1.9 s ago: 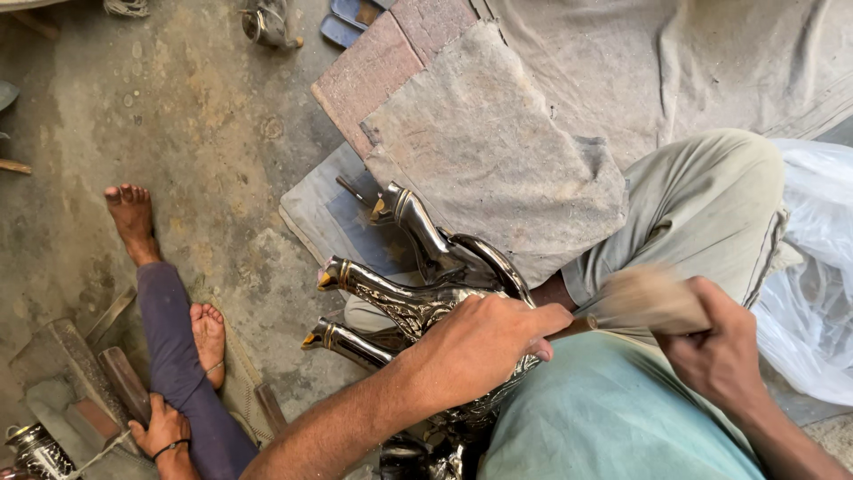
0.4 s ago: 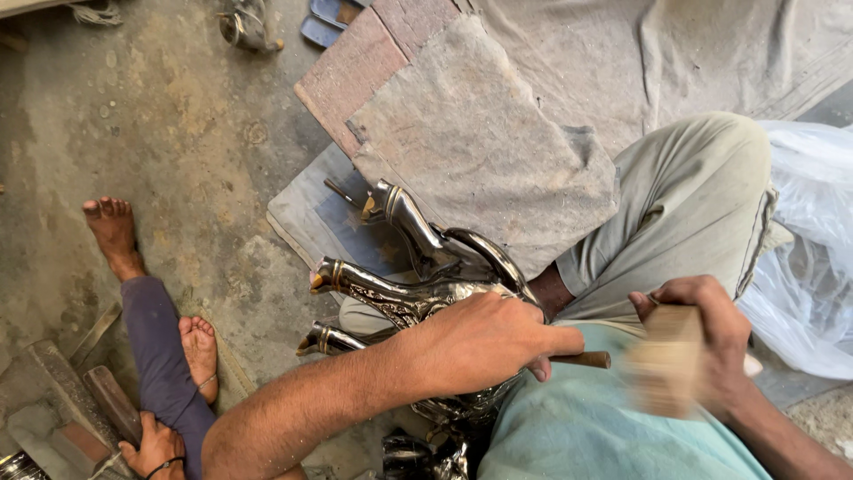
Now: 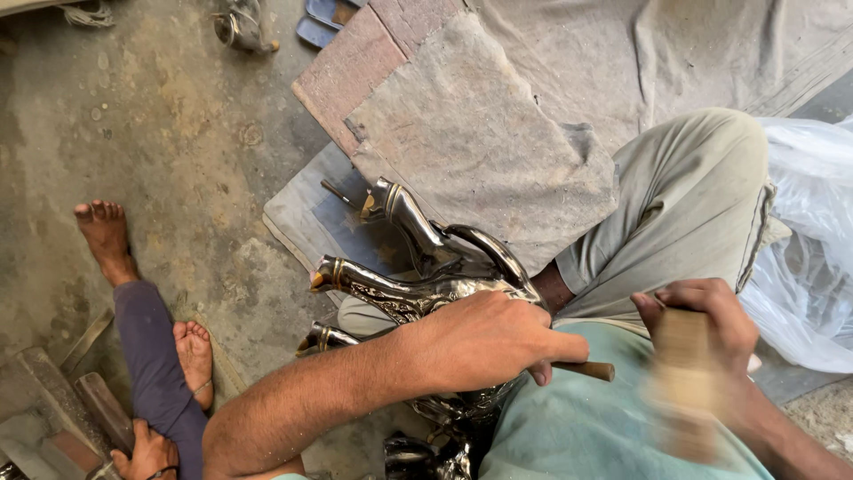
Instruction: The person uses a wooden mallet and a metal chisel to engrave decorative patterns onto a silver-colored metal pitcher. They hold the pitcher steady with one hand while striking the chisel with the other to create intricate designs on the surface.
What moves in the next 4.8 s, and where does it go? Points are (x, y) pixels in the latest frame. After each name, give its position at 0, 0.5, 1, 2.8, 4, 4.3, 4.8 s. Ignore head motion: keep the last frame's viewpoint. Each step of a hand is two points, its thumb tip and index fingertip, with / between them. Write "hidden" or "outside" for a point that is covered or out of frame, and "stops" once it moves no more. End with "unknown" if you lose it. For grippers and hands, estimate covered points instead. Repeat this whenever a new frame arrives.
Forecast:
wooden mallet stick: (685, 380) (761, 379) (731, 395) hidden (456, 201) (372, 323) (416, 273)
metal chisel: (576, 367) (575, 373) (570, 378) (356, 405) (419, 319) (429, 318) (445, 316)
left hand: (547, 364)/(571, 358) (547, 365)/(569, 365) (541, 365)/(566, 367) (385, 392)/(364, 379) (442, 313)/(428, 307) (450, 314)/(440, 308) (462, 310)/(455, 308)
right hand: (637, 311)/(665, 300) (643, 303)/(676, 305) (648, 315)/(682, 311) unknown

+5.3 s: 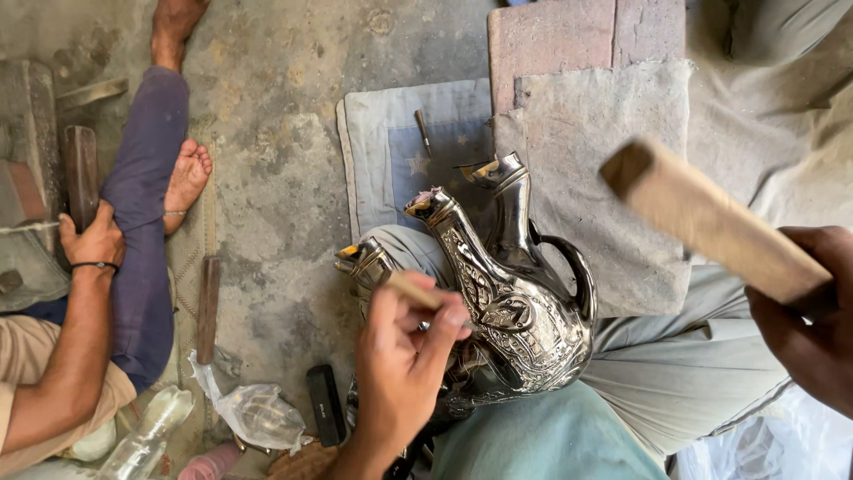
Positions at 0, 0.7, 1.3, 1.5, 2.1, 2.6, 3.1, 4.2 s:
wooden mallet stick: (720, 227) (590, 123) (594, 186) (596, 194) (649, 124) (688, 128) (648, 218) (700, 215)
metal chisel: (429, 299) (501, 250) (519, 245) (521, 246) (531, 242) (544, 248) (543, 258) (560, 264)
left hand: (459, 309)/(442, 292) (525, 267)/(502, 264) (538, 261)/(515, 261) (545, 263)/(522, 255) (552, 268)/(530, 256) (559, 276)/(540, 257) (560, 279)/(544, 258) (576, 293)/(557, 267)
right hand: (755, 286)/(769, 240) (701, 190)/(702, 148) (719, 177)/(695, 153) (732, 179)/(704, 159) (737, 180)/(709, 152) (748, 210)/(741, 148) (773, 222)/(751, 191) (762, 270)/(766, 241)

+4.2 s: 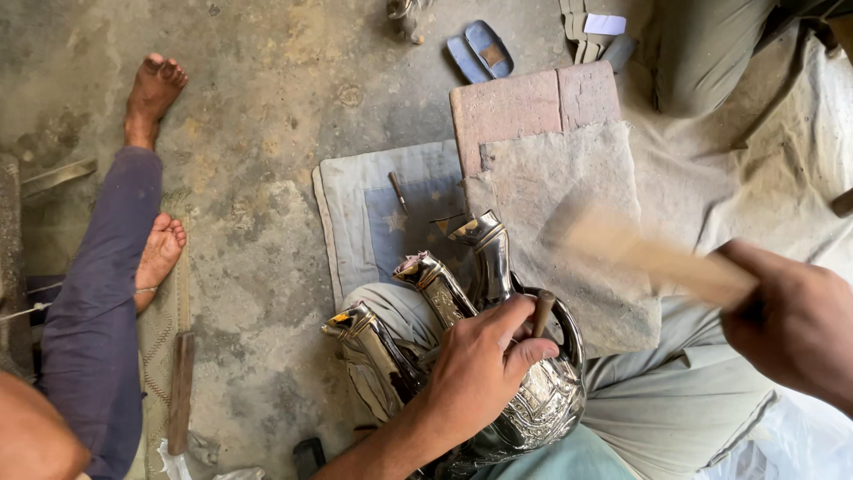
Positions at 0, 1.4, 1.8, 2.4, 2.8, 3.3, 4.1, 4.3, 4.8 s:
wooden mallet stick: (656, 256) (701, 333) (763, 325) (779, 418) (802, 425) (794, 465) (756, 389) (728, 381) (824, 461)
metal chisel: (540, 317) (581, 341) (585, 348) (600, 366) (608, 376) (609, 374) (613, 382) (611, 386) (605, 398)
left hand: (558, 344)/(537, 320) (574, 368)/(579, 337) (578, 373)/(587, 339) (570, 370)/(602, 353) (575, 378)/(601, 358) (567, 366)/(605, 362) (573, 385)/(615, 369) (569, 368)/(625, 378) (563, 379)/(600, 390)
right hand: (717, 303)/(715, 276) (726, 379)/(735, 358) (710, 398)/(719, 381) (693, 422)/(712, 414) (671, 435)/(692, 440) (689, 430)/(709, 444) (669, 427)/(705, 434) (667, 430)/(699, 442) (663, 421)/(687, 436)

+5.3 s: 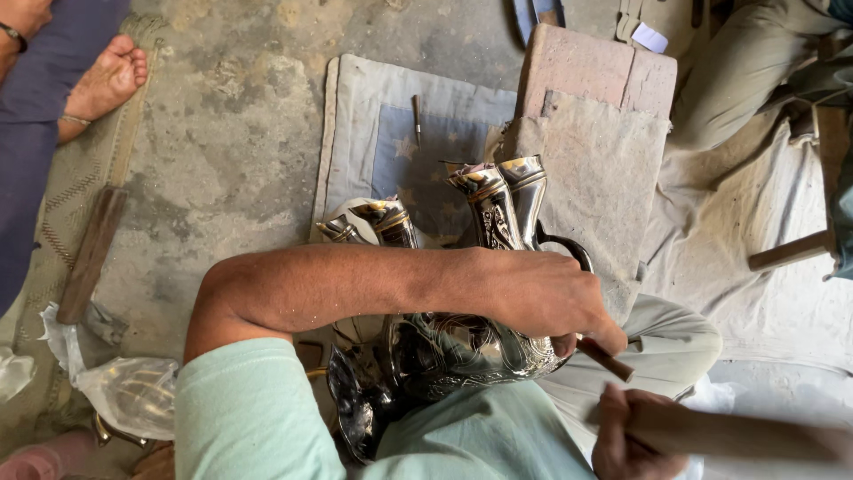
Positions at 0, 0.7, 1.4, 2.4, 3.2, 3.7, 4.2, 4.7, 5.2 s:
wooden mallet stick: (733, 437) (666, 383) (694, 415) (687, 440) (726, 439) (696, 433) (692, 391) (709, 447) outside
metal chisel: (602, 357) (599, 366) (595, 366) (589, 356) (585, 347) (578, 350) (579, 341) (447, 296) (386, 283)
left hand: (582, 342)/(589, 344) (578, 350)/(576, 353) (574, 351)/(571, 347) (575, 340)/(569, 344) (572, 331)/(566, 332) (559, 331)/(559, 330) (550, 305)/(559, 311) (459, 291)/(477, 275) (414, 220)/(429, 201)
right hand: (617, 391)/(621, 404) (584, 428)/(605, 439) (615, 406)/(623, 421) (644, 384)/(638, 404) (653, 383)/(661, 404) (653, 386)/(673, 391) (634, 383)/(675, 386) (654, 442)/(690, 469) (573, 429)/(606, 415)

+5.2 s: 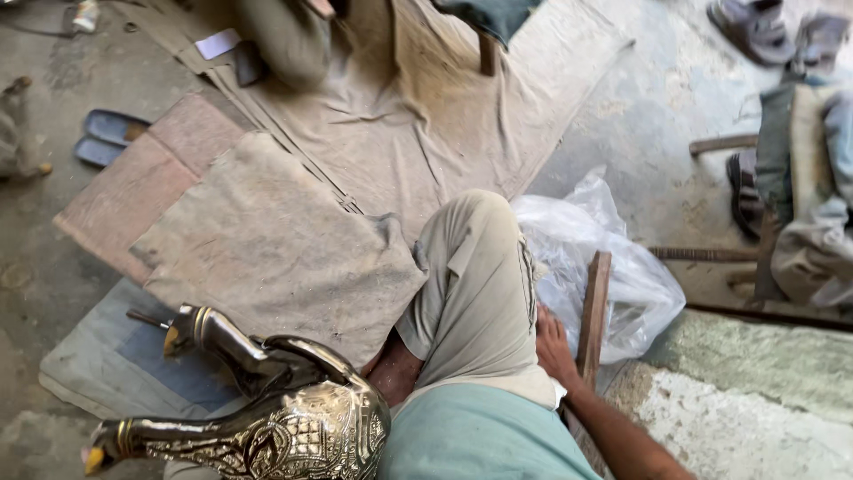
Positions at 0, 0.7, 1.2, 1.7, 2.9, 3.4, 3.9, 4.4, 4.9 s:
wooden mallet stick: (592, 327) (593, 296) hidden hidden (522, 276) (511, 337) (490, 334) (497, 318) (493, 315)
metal chisel: outside outside outside hidden (324, 347) (348, 393) (339, 360) (346, 385) (339, 376)
left hand: (159, 456)/(150, 429) outside outside outside (318, 382)/(332, 329) (310, 398)/(351, 380) (308, 380)/(351, 347) (306, 392)/(353, 370) (298, 392)/(349, 364)
right hand: (511, 335)/(516, 297) (468, 263)/(465, 235) (421, 255)/(416, 226) (485, 256)/(480, 225) (508, 322)/(516, 288) (470, 326)/(480, 311) (479, 308)/(475, 328) (478, 328)/(488, 316) (460, 325)/(472, 310)

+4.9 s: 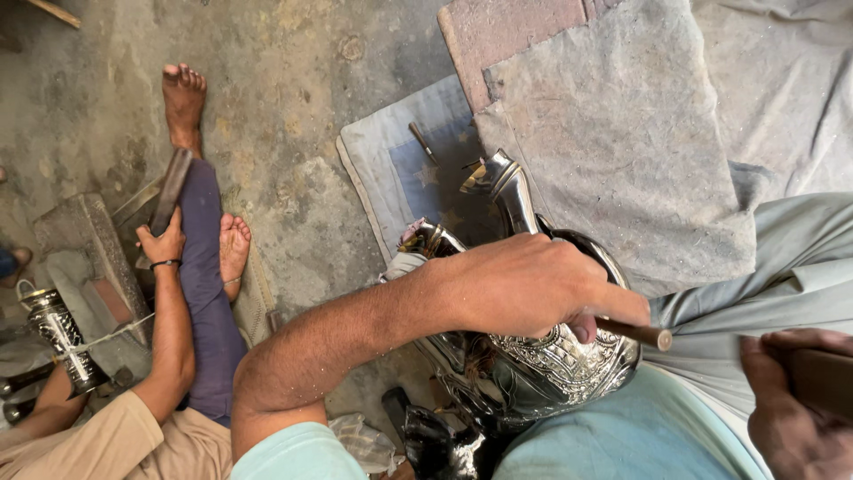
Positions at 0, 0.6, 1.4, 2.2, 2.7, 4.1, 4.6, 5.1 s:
wooden mallet stick: (816, 377) (788, 324) (827, 292) (745, 269) (808, 243) (804, 225) (710, 239) (678, 262)
metal chisel: (630, 331) (627, 311) (611, 294) (596, 289) (587, 289) (560, 291) (551, 290) (549, 298)
left hand: (571, 311)/(653, 329) (574, 306)/(631, 300) (570, 298)/(616, 280) (557, 299)/(594, 273) (546, 299)/(585, 276) (533, 310)/(558, 284) (531, 309)/(552, 280) (525, 313)/(550, 285)
right hand: (744, 351)/(783, 350) (751, 330)/(788, 314) (761, 309)/(775, 275) (740, 306)/(747, 267) (742, 295)/(743, 257) (737, 297)/(743, 251) (709, 290)/(724, 252) (738, 292)/(745, 239)

